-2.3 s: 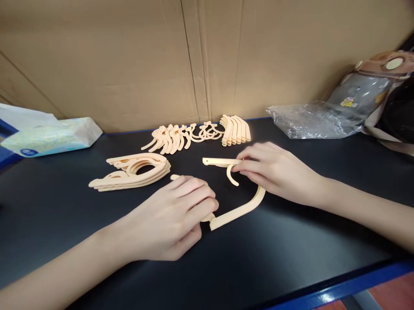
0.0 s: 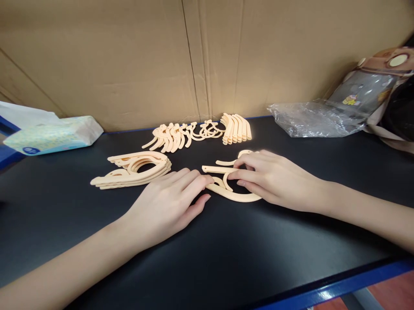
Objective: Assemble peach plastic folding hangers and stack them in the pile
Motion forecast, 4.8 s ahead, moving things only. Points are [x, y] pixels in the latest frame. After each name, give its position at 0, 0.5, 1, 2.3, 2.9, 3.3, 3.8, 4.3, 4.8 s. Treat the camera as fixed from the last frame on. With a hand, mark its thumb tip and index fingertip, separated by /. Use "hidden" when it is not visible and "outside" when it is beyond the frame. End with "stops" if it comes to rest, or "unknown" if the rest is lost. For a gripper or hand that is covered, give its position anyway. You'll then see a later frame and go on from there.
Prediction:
peach plastic folding hanger: [229, 184] [228, 188] [229, 197] [193, 191] [191, 192] [191, 191] [197, 192] [201, 190] [201, 188]
small curved peach hanger end piece: [236, 158] [236, 158] [236, 158] [237, 159] [253, 173] [248, 172] [246, 176] [246, 174] [246, 168]
left hand: [205, 192]/[210, 185] [214, 208]/[223, 194] [208, 199]/[214, 195] [193, 177]/[194, 180] [189, 176]/[194, 177] [188, 177]/[194, 176] [203, 191]/[207, 191] [210, 206]/[209, 204] [209, 203]/[209, 203]
right hand: [242, 180]/[229, 180] [239, 183]/[234, 184] [237, 197]/[226, 187] [243, 174]/[233, 159] [247, 168]/[257, 172] [261, 174]/[252, 180] [253, 175]/[243, 181] [243, 179]/[244, 179] [244, 172]/[244, 174]

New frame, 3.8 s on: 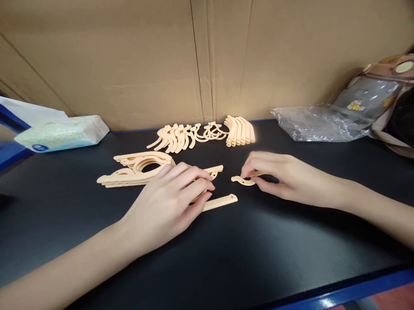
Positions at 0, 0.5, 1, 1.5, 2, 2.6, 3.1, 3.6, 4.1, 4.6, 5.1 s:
peach plastic folding hanger: [202, 193] [205, 191] [205, 189] [206, 188] [207, 187] [210, 188] [213, 191] [214, 192] [213, 193] stops
small curved peach hanger end piece: [251, 178] [251, 177] [251, 170] [249, 182] [250, 183] [250, 187] [248, 194] [248, 196] [250, 198] stops
left hand: [208, 192]/[212, 192] [214, 207]/[213, 205] [213, 204]/[213, 204] [214, 202]/[209, 207] [216, 202]/[208, 206] [216, 206]/[220, 202] [217, 208]/[216, 211] [217, 208]/[217, 211] [216, 210]/[217, 210] [217, 211]/[224, 206] [218, 211]/[225, 206]
right hand: [257, 177]/[247, 184] [247, 181]/[248, 181] [248, 175]/[248, 176] [241, 186]/[246, 199] [242, 202]/[257, 205] [236, 200]/[257, 204] [242, 198]/[252, 201] [241, 199]/[255, 198] [242, 201]/[255, 200] [243, 203]/[252, 202] [243, 203]/[251, 200]

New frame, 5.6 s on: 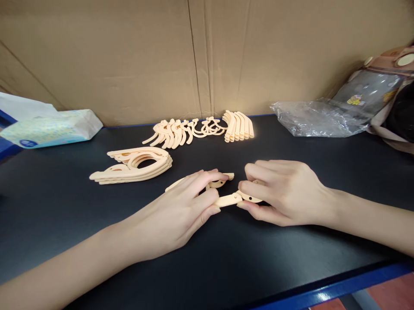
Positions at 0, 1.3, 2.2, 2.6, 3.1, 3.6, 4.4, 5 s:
peach plastic folding hanger: [212, 192] [203, 195] [203, 197] [203, 197] [204, 194] [207, 194] [210, 194] [213, 194]
small curved peach hanger end piece: [252, 195] [251, 196] [240, 190] [236, 196] [231, 186] [223, 203] [224, 201] [226, 198]
left hand: [216, 206]/[223, 202] [199, 183]/[211, 175] [198, 178]/[201, 178] [194, 172]/[196, 173] [194, 174]/[195, 168] [196, 173]/[201, 163] [207, 179]/[207, 171] [207, 182]/[209, 179]
right hand: [241, 199]/[250, 196] [249, 202]/[247, 205] [255, 206]/[241, 213] [247, 238]/[248, 217] [247, 216]/[248, 215] [258, 212]/[235, 212] [248, 202]/[236, 208] [248, 199]/[238, 206]

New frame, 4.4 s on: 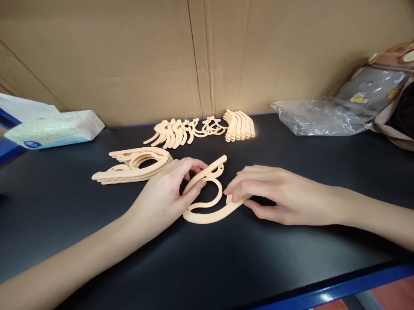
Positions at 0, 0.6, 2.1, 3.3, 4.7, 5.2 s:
peach plastic folding hanger: [211, 194] [214, 194] [239, 199] [229, 195] [227, 190] [224, 186]
left hand: [208, 179]/[207, 171] [208, 182]/[209, 179] [209, 196]/[218, 175] [221, 216]/[226, 167] [217, 215]/[226, 206] [218, 209]/[220, 171]
right hand: [249, 202]/[237, 208] [249, 199]/[239, 206] [243, 188]/[236, 178] [241, 219]/[220, 179] [242, 191]/[233, 180] [240, 204]/[222, 188]

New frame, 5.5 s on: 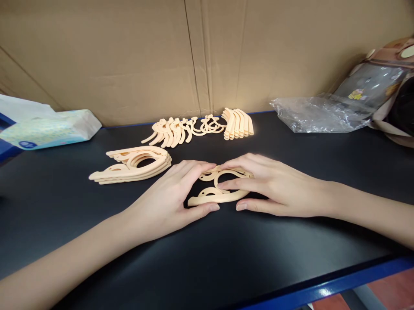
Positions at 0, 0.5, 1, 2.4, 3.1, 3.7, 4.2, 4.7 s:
peach plastic folding hanger: [221, 185] [220, 179] [218, 183] [132, 157] stops
left hand: [216, 204]/[217, 170] [211, 197]/[214, 162] [213, 201]/[216, 162] [132, 168]/[139, 136] [137, 168]/[143, 138] [135, 172]/[142, 138] [122, 175]/[130, 139] [121, 177]/[130, 140]
right hand: [238, 210]/[219, 189] [240, 170]/[236, 167] [240, 179]/[238, 183] [241, 162]/[238, 168] [241, 164]/[238, 170] stops

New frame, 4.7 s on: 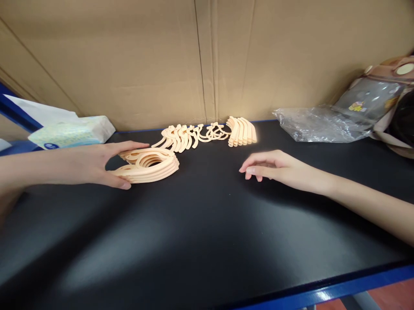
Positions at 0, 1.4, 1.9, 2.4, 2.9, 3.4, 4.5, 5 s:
pair of curved peach hanger arms: hidden hidden hidden [251, 129] [250, 128] [256, 124] [229, 185] [229, 196]
left hand: [135, 178]/[143, 144] [134, 173]/[144, 141] [167, 151]/[163, 127] [215, 211]/[231, 196] [213, 210]/[228, 196] [213, 210]/[227, 195] [212, 189]/[212, 188] [213, 203]/[214, 198]
right hand: [247, 170]/[241, 175] [247, 171]/[242, 176] [246, 170]/[241, 175] [249, 121]/[256, 121] [245, 124]/[251, 123] [249, 119]/[255, 115] [237, 189]/[231, 187] [239, 200]/[234, 197]

